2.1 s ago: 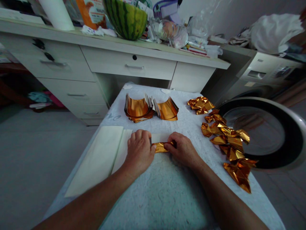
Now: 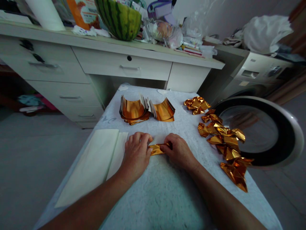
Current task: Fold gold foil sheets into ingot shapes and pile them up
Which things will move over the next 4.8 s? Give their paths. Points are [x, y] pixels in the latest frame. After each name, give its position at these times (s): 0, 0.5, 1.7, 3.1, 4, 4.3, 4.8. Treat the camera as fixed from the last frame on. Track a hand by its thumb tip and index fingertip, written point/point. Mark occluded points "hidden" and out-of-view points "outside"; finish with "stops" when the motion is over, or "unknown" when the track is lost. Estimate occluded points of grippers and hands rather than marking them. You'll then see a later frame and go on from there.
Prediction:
left hand: [149, 147]/[151, 143] [148, 147]/[149, 143] [149, 147]/[153, 143] [163, 170]/[161, 153] [148, 174]/[151, 158] [148, 169]/[157, 154] [149, 171]/[156, 157]
right hand: [162, 146]/[166, 148] [162, 145]/[166, 148] [162, 146]/[165, 148] [173, 142]/[168, 142] [157, 169]/[154, 153] [156, 170]/[153, 154] [161, 173]/[156, 156]

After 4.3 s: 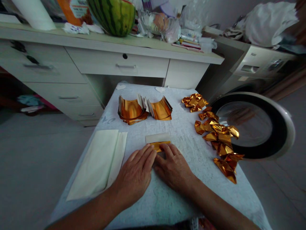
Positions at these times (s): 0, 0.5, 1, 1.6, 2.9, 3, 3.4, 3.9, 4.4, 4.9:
left hand: [146, 166]/[154, 152] [147, 168]/[154, 154] [148, 168]/[153, 153] [148, 167]/[154, 153] [151, 149]/[157, 148] [150, 148]/[156, 146] [151, 147]/[156, 144] [149, 147]/[153, 148] [154, 152]/[156, 155] [155, 150]/[156, 154]
right hand: [154, 167]/[151, 152] [158, 169]/[154, 154] [156, 172]/[153, 153] [172, 165]/[168, 150] [166, 146]/[162, 144] [167, 145]/[163, 145] [170, 148]/[164, 148] [163, 151]/[160, 153] [162, 154]/[162, 154] [163, 151]/[163, 152]

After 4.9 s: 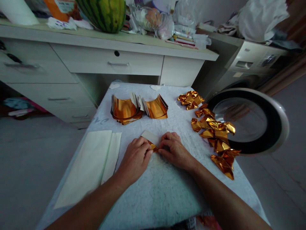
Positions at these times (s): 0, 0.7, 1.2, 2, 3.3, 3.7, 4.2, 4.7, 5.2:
left hand: [151, 150]/[152, 154] [149, 150]/[149, 153] [150, 149]/[149, 151] [148, 151]/[155, 148] [145, 152]/[156, 147] [143, 153]/[155, 148] [143, 143]/[143, 130] [143, 143]/[143, 132] [149, 144]/[149, 136]
right hand: [159, 151]/[159, 151] [158, 149]/[160, 150] [158, 149]/[160, 150] [159, 148]/[160, 144] [165, 149]/[163, 137] [159, 148]/[163, 138] [157, 150]/[162, 138] [160, 148]/[163, 134] [165, 138]/[164, 134]

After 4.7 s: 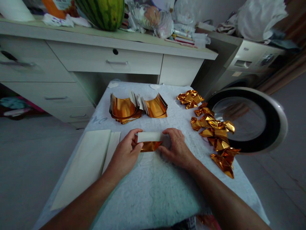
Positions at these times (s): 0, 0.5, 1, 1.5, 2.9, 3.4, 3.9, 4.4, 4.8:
gold foil sheet with white backing: [150, 141] [153, 138] [155, 140] [157, 144] [154, 144] stops
left hand: [142, 142]/[143, 132] [148, 143]/[149, 136] [146, 149]/[146, 131] [150, 152]/[157, 151] [152, 157]/[151, 160] [149, 155]/[149, 159] [147, 153]/[147, 157] [146, 154]/[147, 157] [145, 155]/[146, 157]
right hand: [160, 147]/[162, 134] [165, 137]/[163, 133] [165, 137]/[169, 132] [162, 140]/[164, 136] [158, 156]/[156, 155] [157, 155]/[156, 155] [156, 152]/[157, 154] stops

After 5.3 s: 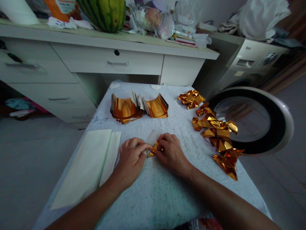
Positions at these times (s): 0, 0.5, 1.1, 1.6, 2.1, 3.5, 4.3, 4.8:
left hand: [144, 152]/[153, 149] [147, 152]/[154, 150] [148, 152]/[154, 150] [148, 152]/[156, 151] [147, 153]/[155, 150] [145, 155]/[155, 150] [150, 153]/[152, 140] [149, 148]/[144, 128]
right hand: [156, 151]/[158, 153] [157, 150]/[157, 148] [154, 152]/[157, 147] [158, 150]/[157, 146] [162, 150]/[158, 144] [165, 150]/[156, 136] [163, 141]/[160, 135] [163, 141]/[164, 134]

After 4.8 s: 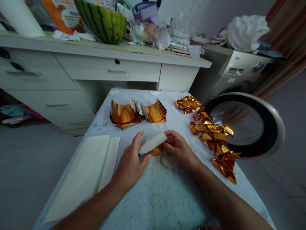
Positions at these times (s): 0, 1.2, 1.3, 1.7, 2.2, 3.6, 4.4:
gold foil sheet with white backing: [154, 145] [150, 142] [150, 142] [150, 149] [150, 151] stops
left hand: [148, 153]/[143, 133] [147, 147]/[144, 136] [146, 146]/[143, 137] [147, 147]/[149, 138] [146, 150]/[154, 144] [145, 158]/[148, 160] [146, 162]/[151, 159]
right hand: [162, 145]/[162, 138] [158, 157]/[159, 147] [161, 155]/[161, 141] [165, 156]/[157, 156] [154, 164]/[150, 167] [153, 157]/[154, 157] [154, 156]/[155, 155]

